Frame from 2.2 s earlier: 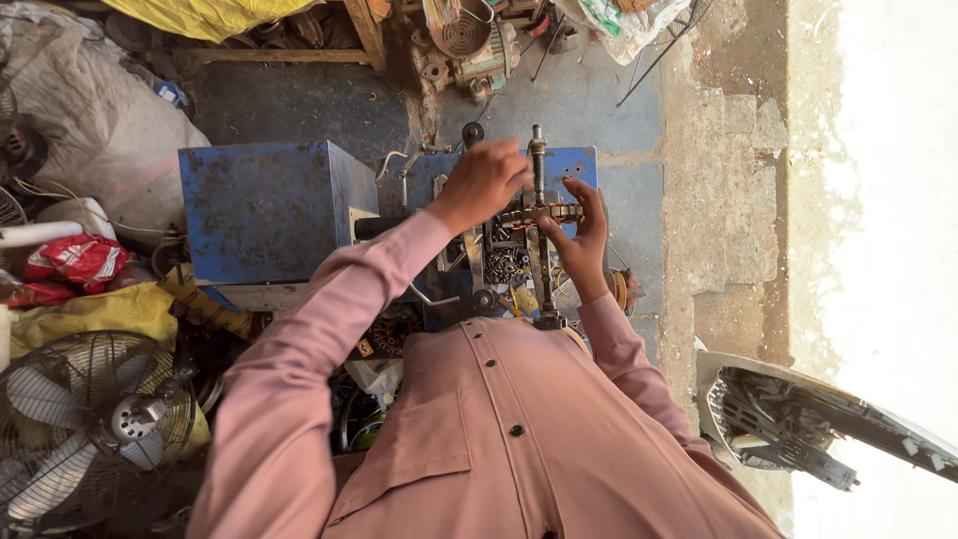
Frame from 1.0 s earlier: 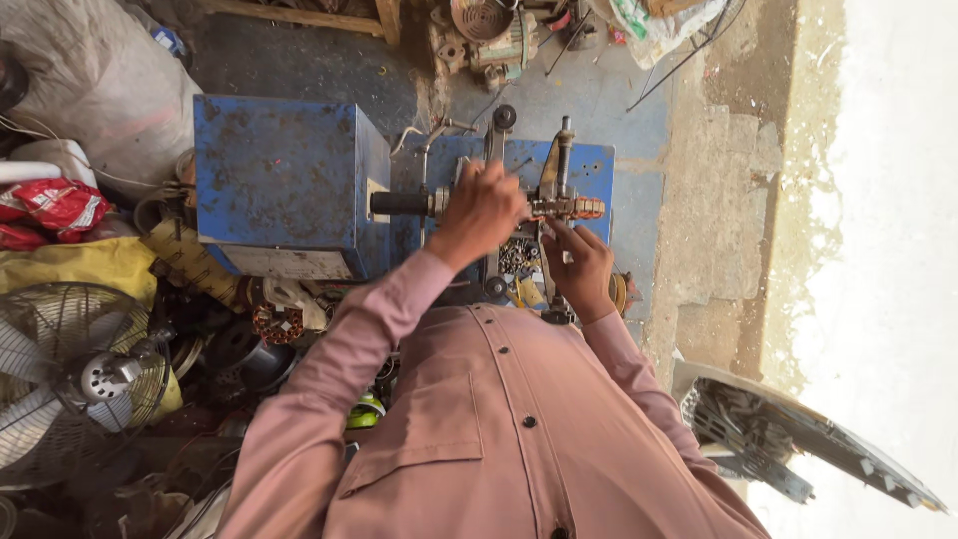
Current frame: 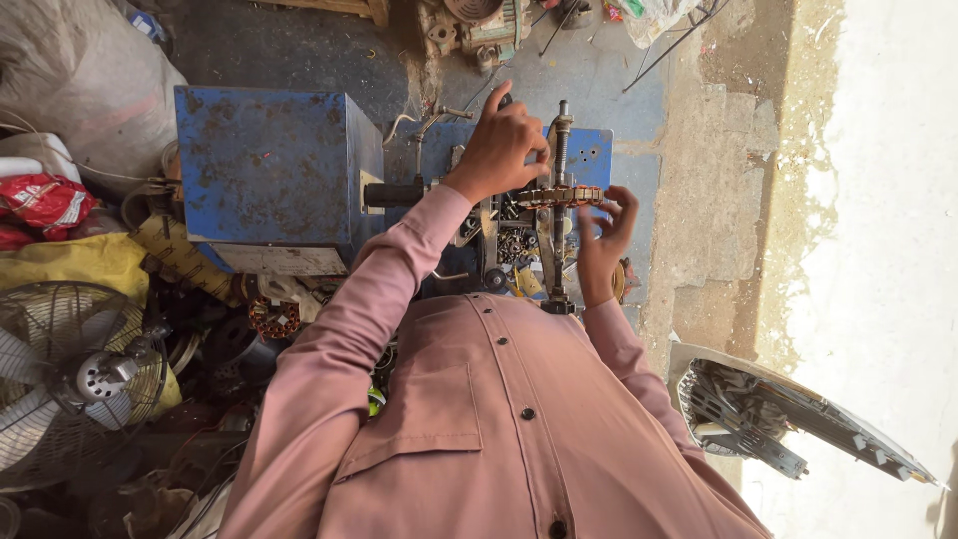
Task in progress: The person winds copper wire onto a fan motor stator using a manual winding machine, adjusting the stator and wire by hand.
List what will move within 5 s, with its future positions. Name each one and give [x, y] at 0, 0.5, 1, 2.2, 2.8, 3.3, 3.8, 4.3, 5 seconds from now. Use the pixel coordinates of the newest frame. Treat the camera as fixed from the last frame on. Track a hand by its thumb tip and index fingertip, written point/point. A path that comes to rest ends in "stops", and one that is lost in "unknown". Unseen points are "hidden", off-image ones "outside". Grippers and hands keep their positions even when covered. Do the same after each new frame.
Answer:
copper-wound fan stator on steel shaft: [561, 196] [558, 198] [564, 198] [547, 191] [527, 195] stops
left hand: [546, 169]/[534, 168] [528, 199]/[515, 191] [531, 201]/[522, 194] [536, 114]/[528, 114] [531, 116]/[525, 120] [548, 119]/[541, 112] [124, 208]/[133, 187] [170, 205]/[179, 188] [386, 283]/[388, 288]
right hand: [581, 209]/[611, 190] [552, 207]/[593, 182] [551, 208]/[598, 182] [559, 200]/[567, 188] [538, 187]/[524, 189] [533, 183]/[521, 186] [547, 145]/[541, 165] [545, 152]/[533, 158] [542, 153]/[536, 151]

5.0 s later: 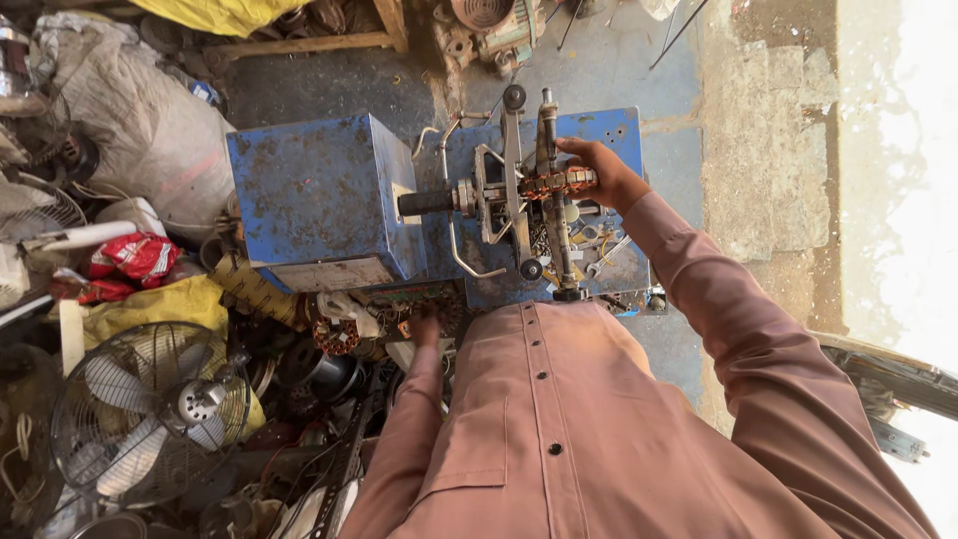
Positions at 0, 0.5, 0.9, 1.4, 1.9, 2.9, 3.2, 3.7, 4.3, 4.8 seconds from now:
left hand: [434, 287]/[436, 292] [448, 280]/[441, 277] [451, 285]/[441, 286] [442, 296]/[433, 290] [310, 292]/[299, 299] [255, 228]/[264, 217] stops

